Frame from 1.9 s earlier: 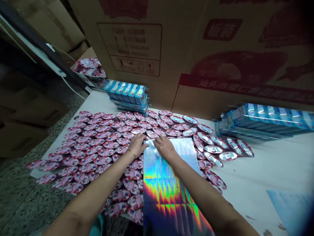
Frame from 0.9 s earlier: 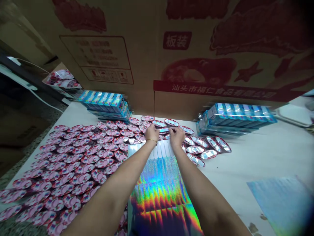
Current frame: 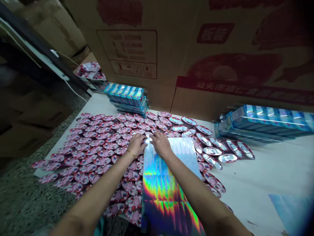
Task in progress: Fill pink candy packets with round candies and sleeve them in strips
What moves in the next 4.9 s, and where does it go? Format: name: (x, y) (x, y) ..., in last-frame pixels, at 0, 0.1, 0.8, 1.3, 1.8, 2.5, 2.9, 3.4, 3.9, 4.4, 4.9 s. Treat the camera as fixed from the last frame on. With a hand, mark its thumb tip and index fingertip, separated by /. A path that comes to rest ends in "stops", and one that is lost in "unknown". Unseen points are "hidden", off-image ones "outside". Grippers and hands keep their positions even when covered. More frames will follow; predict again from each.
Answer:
holographic sticker sheet: (171, 186) (171, 185) (169, 186) (169, 184) (178, 173) (178, 173) (178, 173) (177, 179) (180, 186) stops
holographic sticker strip: hidden hidden hidden (149, 141) (166, 136) (166, 120) stops
holographic sticker strip: hidden hidden hidden hidden hidden hidden hidden hidden (160, 138) (164, 143) (171, 139)
left hand: (147, 145)/(147, 139) (147, 144)/(147, 139) (148, 139)/(148, 140) (149, 139)/(148, 141) (160, 141)/(162, 138) (162, 118)/(161, 112) (162, 117)/(163, 110) (156, 139)/(157, 134) (157, 138)/(157, 135) (159, 139)/(157, 141) (170, 140)/(168, 135)
right hand: (151, 142)/(149, 137) (150, 142)/(149, 138) (152, 139)/(152, 139) (153, 144)/(151, 144) (173, 134)/(173, 136) (172, 122)/(172, 124) (171, 122)/(171, 124) (162, 137)/(160, 134) (162, 140)/(161, 141) (169, 142)/(168, 144) (178, 138)/(177, 139)

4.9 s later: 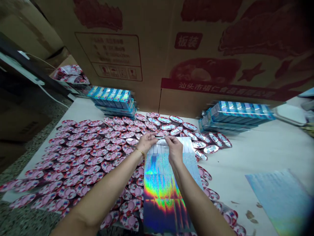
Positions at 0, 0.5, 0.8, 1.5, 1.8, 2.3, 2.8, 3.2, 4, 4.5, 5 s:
holographic sticker sheet: (172, 185) (172, 185) (172, 185) (172, 182) (175, 184) (164, 188) (155, 188) (156, 202) outside outside outside
left hand: (160, 139)/(158, 134) (158, 133)/(158, 127) (157, 132)/(156, 128) (150, 138)/(152, 137) (152, 159)/(147, 147) (153, 158)/(145, 147) (146, 158)/(141, 148) (143, 164)/(140, 153) (158, 223)/(155, 183) outside unknown
right hand: (167, 136)/(167, 137) (169, 133)/(168, 133) (169, 132)/(168, 132) (188, 141)/(184, 137) (189, 155)/(191, 152) (193, 159)/(193, 152) (177, 161)/(182, 156) (181, 186)/(182, 174) (256, 229)/(240, 186) outside/(221, 235) unknown

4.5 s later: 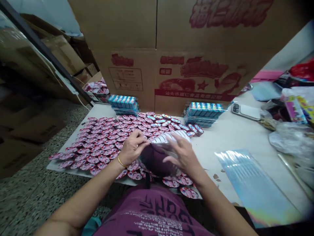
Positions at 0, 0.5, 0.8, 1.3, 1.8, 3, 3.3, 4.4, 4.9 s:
holographic sticker sheet: (163, 152) (149, 164) (138, 162) (136, 153) (135, 153) (137, 150) (137, 150) (133, 149) (135, 147)
holographic sticker strip: hidden hidden hidden hidden hidden (170, 129) (181, 134) stops
left hand: (147, 143)/(149, 144) (131, 160)/(137, 162) (123, 145)/(124, 144) (149, 139)/(149, 137) (153, 139)/(150, 142) (168, 127)/(167, 129) (172, 124)/(170, 126) (148, 139)/(147, 137) (153, 135)/(154, 135)
right hand: (170, 153)/(170, 141) (169, 168)/(164, 169) (171, 159)/(169, 159) (153, 139)/(152, 140) (154, 144)/(153, 141) (176, 130)/(175, 131) (176, 130)/(175, 131) (153, 143)/(153, 140) (163, 136)/(162, 137)

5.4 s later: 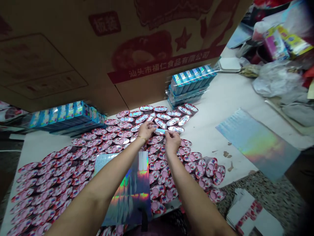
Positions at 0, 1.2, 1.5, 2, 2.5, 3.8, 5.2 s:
holographic sticker strip: hidden hidden hidden (146, 149) (150, 128) stops
left hand: (156, 129)/(154, 125) (129, 155)/(128, 152) (129, 155)/(128, 154) (140, 147)/(142, 143) (146, 128)/(145, 124) (124, 158)/(122, 155) (141, 140)/(139, 136)
right hand: (167, 132)/(166, 132) (139, 153)/(137, 149) (137, 161)/(134, 160) (151, 143)/(151, 145) (156, 125)/(156, 126) (133, 158)/(133, 159) (150, 132)/(150, 133)

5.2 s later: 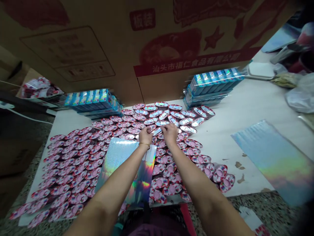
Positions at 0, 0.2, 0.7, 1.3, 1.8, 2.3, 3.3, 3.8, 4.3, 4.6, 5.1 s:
holographic sticker strip: hidden hidden hidden hidden (139, 152) (168, 147) (191, 142) (194, 144) stops
holographic sticker strip: hidden hidden hidden hidden hidden hidden hidden hidden hidden (149, 147) (175, 140)
left hand: (153, 133)/(151, 129) (152, 133)/(152, 128) (129, 147)/(130, 139) (130, 146)/(128, 142) (130, 146)/(127, 142) (167, 151)/(165, 145) (175, 136)/(174, 134) (132, 146)/(130, 143) (128, 142)/(128, 143) (137, 139)/(139, 138) (172, 142)/(169, 137)
right hand: (163, 127)/(162, 128) (162, 127)/(162, 128) (149, 141)/(147, 138) (139, 149)/(138, 144) (139, 150)/(138, 152) (179, 148)/(179, 146) (203, 146)/(201, 145) (136, 148)/(135, 143) (135, 152)/(134, 153) (159, 145)/(157, 148) (183, 137)/(183, 138)

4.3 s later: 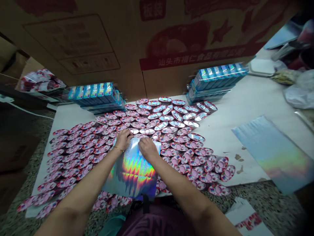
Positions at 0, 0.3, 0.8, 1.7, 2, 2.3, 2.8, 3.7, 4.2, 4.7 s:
holographic sticker sheet: (132, 167) (136, 168) (134, 168) (134, 168) (133, 171) (133, 172) (134, 172) (139, 167) stops
holographic sticker strip: hidden (155, 140) (179, 134) (184, 131) stops
holographic sticker strip: hidden hidden hidden hidden hidden hidden (131, 151) (168, 132) (171, 129) (171, 130)
left hand: (133, 136)/(133, 136) (143, 132)/(145, 132) (177, 135)/(174, 131) (162, 132)/(161, 128) (129, 143)/(128, 140) (129, 141)/(126, 141) (129, 141)/(128, 141) (163, 133)/(162, 136) (165, 131)/(164, 133) (127, 143)/(126, 139)
right hand: (141, 145)/(140, 146) (165, 137)/(164, 140) (188, 131)/(187, 132) (196, 128)/(193, 127) (151, 141)/(148, 139) (134, 144)/(131, 141) (137, 145)/(136, 148) (175, 130)/(175, 131) (177, 127)/(176, 128) (154, 139)/(149, 136)

